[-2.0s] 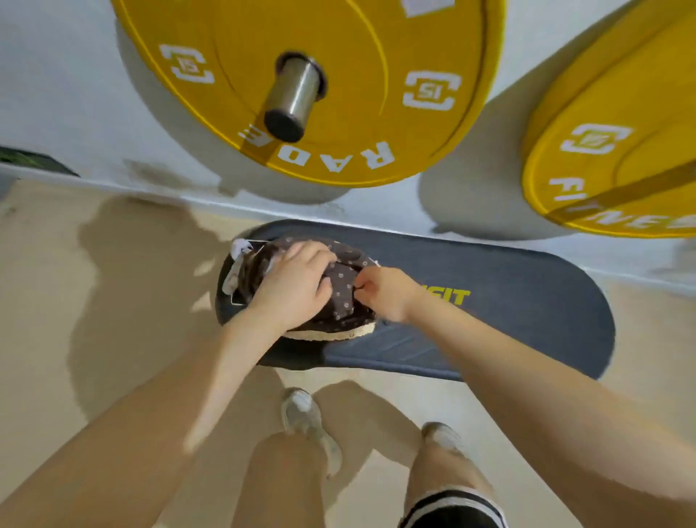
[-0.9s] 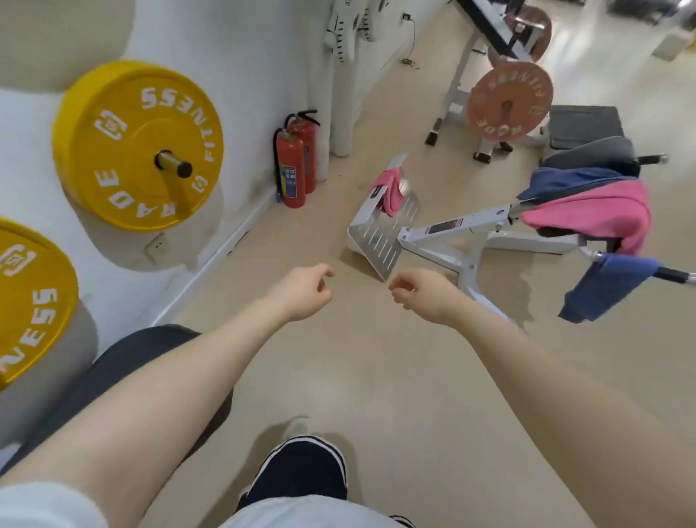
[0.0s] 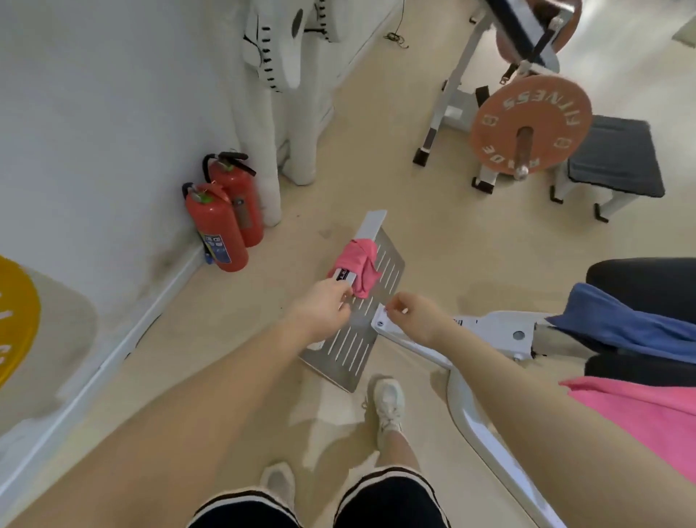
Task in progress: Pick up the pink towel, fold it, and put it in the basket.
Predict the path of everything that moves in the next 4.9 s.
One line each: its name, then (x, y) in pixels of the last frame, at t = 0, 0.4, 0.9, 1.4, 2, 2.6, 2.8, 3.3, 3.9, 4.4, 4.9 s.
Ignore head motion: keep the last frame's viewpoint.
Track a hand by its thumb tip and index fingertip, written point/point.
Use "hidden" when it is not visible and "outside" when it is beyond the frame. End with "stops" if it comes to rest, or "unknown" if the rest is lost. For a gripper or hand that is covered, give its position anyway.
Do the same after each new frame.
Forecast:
pink towel: (358, 265) (358, 265) (355, 265) (340, 271) (223, 475) outside outside outside outside outside outside
left hand: (342, 299)/(347, 290) (346, 253)/(346, 252) (343, 270)/(344, 270) (345, 252)/(332, 240) (152, 525)/(167, 515) outside outside unknown
right hand: (392, 310)/(391, 314) (382, 255)/(379, 261) (369, 260)/(369, 259) (343, 249)/(343, 246) (159, 465)/(169, 459) outside outside unknown

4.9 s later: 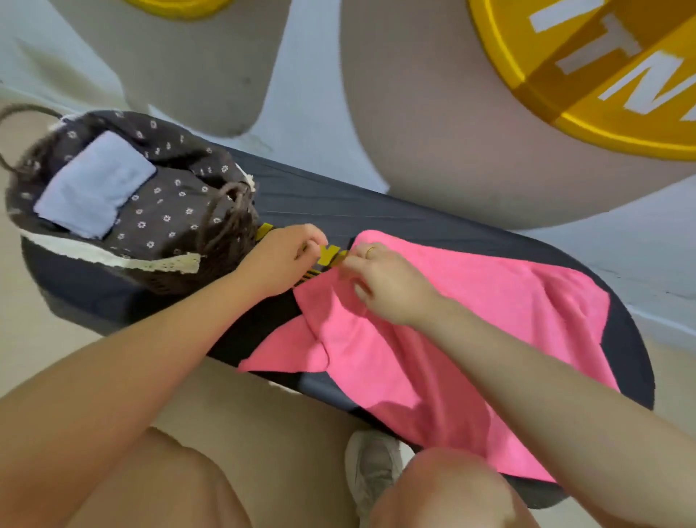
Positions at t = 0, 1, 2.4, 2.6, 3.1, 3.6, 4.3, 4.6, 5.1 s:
pink towel: (457, 348) (410, 354) (390, 331) (400, 333) (410, 326) (410, 325) (381, 324) (371, 322) (358, 325)
left hand: (315, 243)/(322, 244) (260, 323)/(264, 336) (504, 302)/(506, 263) (508, 311)/(504, 266) (532, 338)/(535, 289) (526, 353)/(538, 308) (531, 357)/(531, 360) (512, 357)/(513, 365) (368, 308)/(382, 311)
right hand: (356, 279)/(346, 280) (309, 277)/(311, 270) (595, 308)/(594, 316) (597, 295)/(597, 312) (524, 355)/(543, 322) (604, 435)/(636, 440) (588, 337)/(566, 326) (540, 306)/(530, 295) (445, 216)/(436, 210)

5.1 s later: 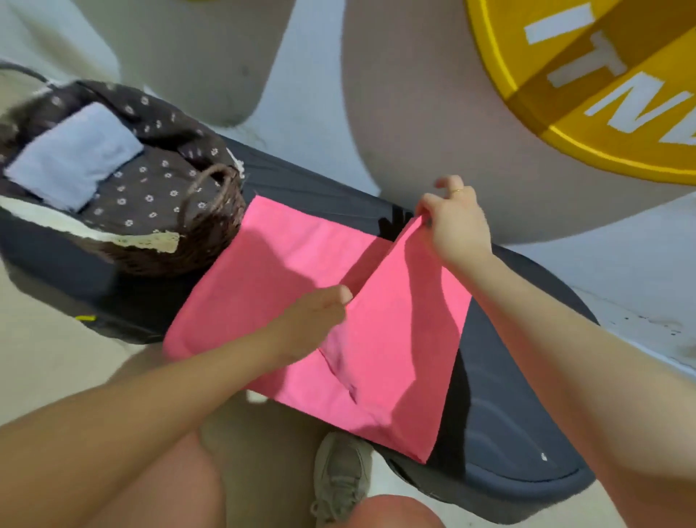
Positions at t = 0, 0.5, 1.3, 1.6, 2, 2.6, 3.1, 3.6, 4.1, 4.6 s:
pink towel: (337, 321) (295, 319) (308, 317) (308, 319) (336, 325) (389, 290) (392, 288) (391, 289) (388, 289) (389, 294)
left hand: (348, 303)/(362, 308) (202, 308)/(202, 318) (206, 304)/(202, 313) (279, 239)/(293, 223) (308, 210)/(311, 205) (345, 170)/(350, 152) (306, 283)/(299, 277) (300, 308)/(273, 299) (283, 293)/(265, 287) (297, 274)/(281, 271)
right hand: (433, 219)/(424, 214) (268, 189)/(275, 200) (286, 200)/(302, 197) (393, 248)/(401, 248) (451, 254)/(458, 258) (490, 213)/(492, 210) (449, 342)/(468, 322) (444, 399)/(450, 371) (464, 405)/(433, 371) (430, 361)/(428, 343)

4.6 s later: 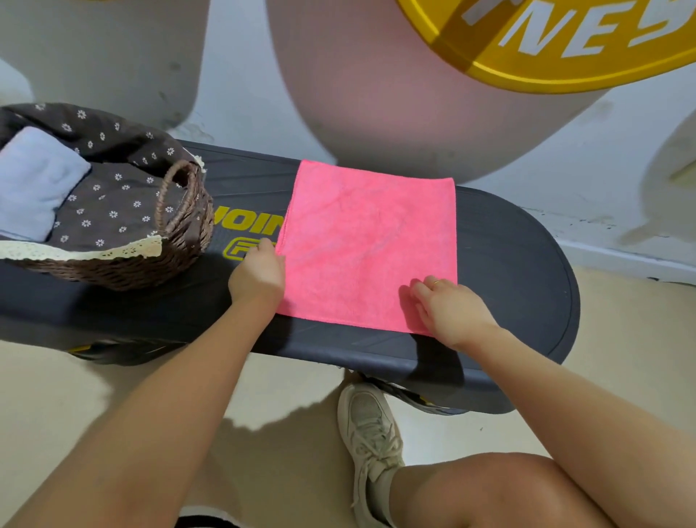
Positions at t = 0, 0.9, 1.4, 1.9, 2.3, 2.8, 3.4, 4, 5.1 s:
pink towel: (370, 248) (366, 245) (367, 249) (365, 245) (364, 246) (365, 239) (370, 230) (384, 261) (386, 253)
left hand: (282, 252)/(265, 253) (343, 274)/(333, 233) (327, 300)/(332, 274) (386, 324)/(384, 295) (364, 315)/(363, 310) (363, 330)/(357, 316) (275, 274)/(282, 262) (304, 231)/(304, 234) (365, 250)/(354, 222)
right hand: (419, 296)/(413, 282) (396, 293)/(406, 254) (441, 340)/(441, 313) (459, 311)/(463, 313) (439, 328)/(447, 318) (453, 289)/(449, 288) (457, 258)/(458, 266) (475, 244)/(476, 247) (364, 255)/(367, 226)

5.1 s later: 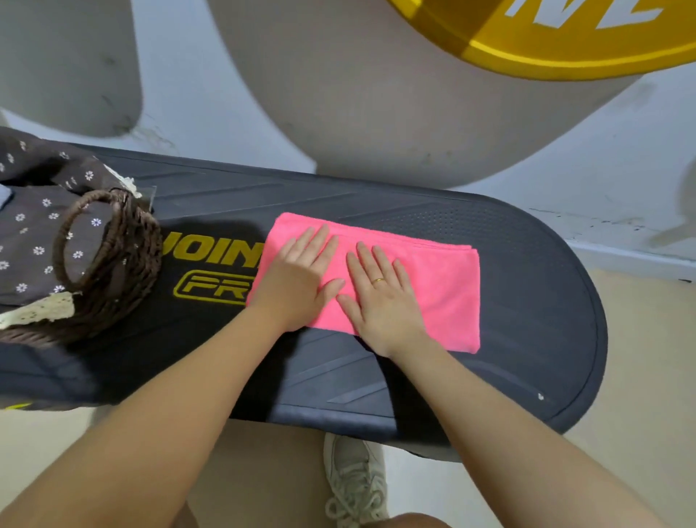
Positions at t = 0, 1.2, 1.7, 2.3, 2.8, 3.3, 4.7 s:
pink towel: (370, 283) (345, 276) (311, 272) (316, 260) (317, 266) (321, 269) (287, 255)
left hand: (344, 282)/(333, 242) (377, 262)/(382, 236) (291, 265)/(292, 237) (297, 276)/(307, 255) (324, 308)/(313, 228) (330, 304)/(326, 238) (266, 272)/(270, 235)
right hand: (340, 293)/(346, 250) (397, 251)/(399, 236) (315, 229)/(312, 212) (304, 279)/(334, 231) (328, 295)/(346, 251) (345, 316)/(334, 303) (274, 246)/(288, 210)

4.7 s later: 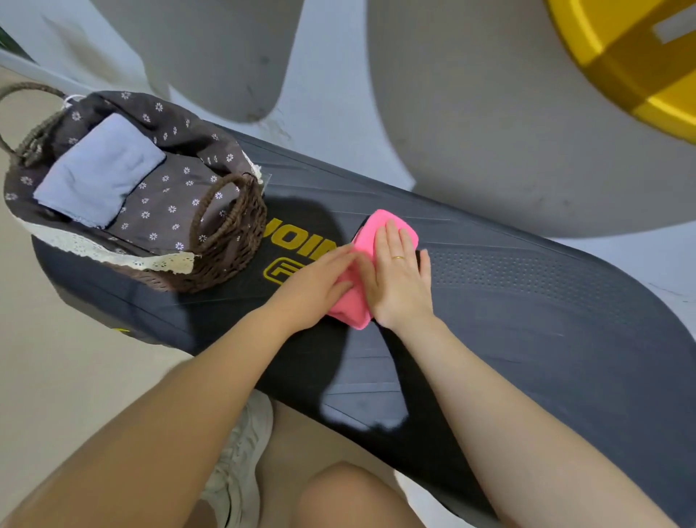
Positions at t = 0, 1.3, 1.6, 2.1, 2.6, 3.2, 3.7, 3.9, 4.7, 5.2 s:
pink towel: (372, 267) (337, 214) (156, 152) (121, 180) (124, 172) (115, 173) (98, 155) (98, 155) hidden hidden
left hand: (348, 277)/(360, 243) (286, 243)/(306, 194) (143, 169)/(131, 119) (123, 180)/(104, 148) (115, 204)/(126, 162) (115, 177)/(120, 152) (216, 136)/(238, 124) outside unknown
right hand: (363, 255)/(383, 224) (356, 235)/(357, 199) (220, 159)/(207, 119) (139, 152)/(136, 129) (134, 203)/(149, 154) (116, 202)/(148, 173) (311, 169)/(338, 154) outside unknown

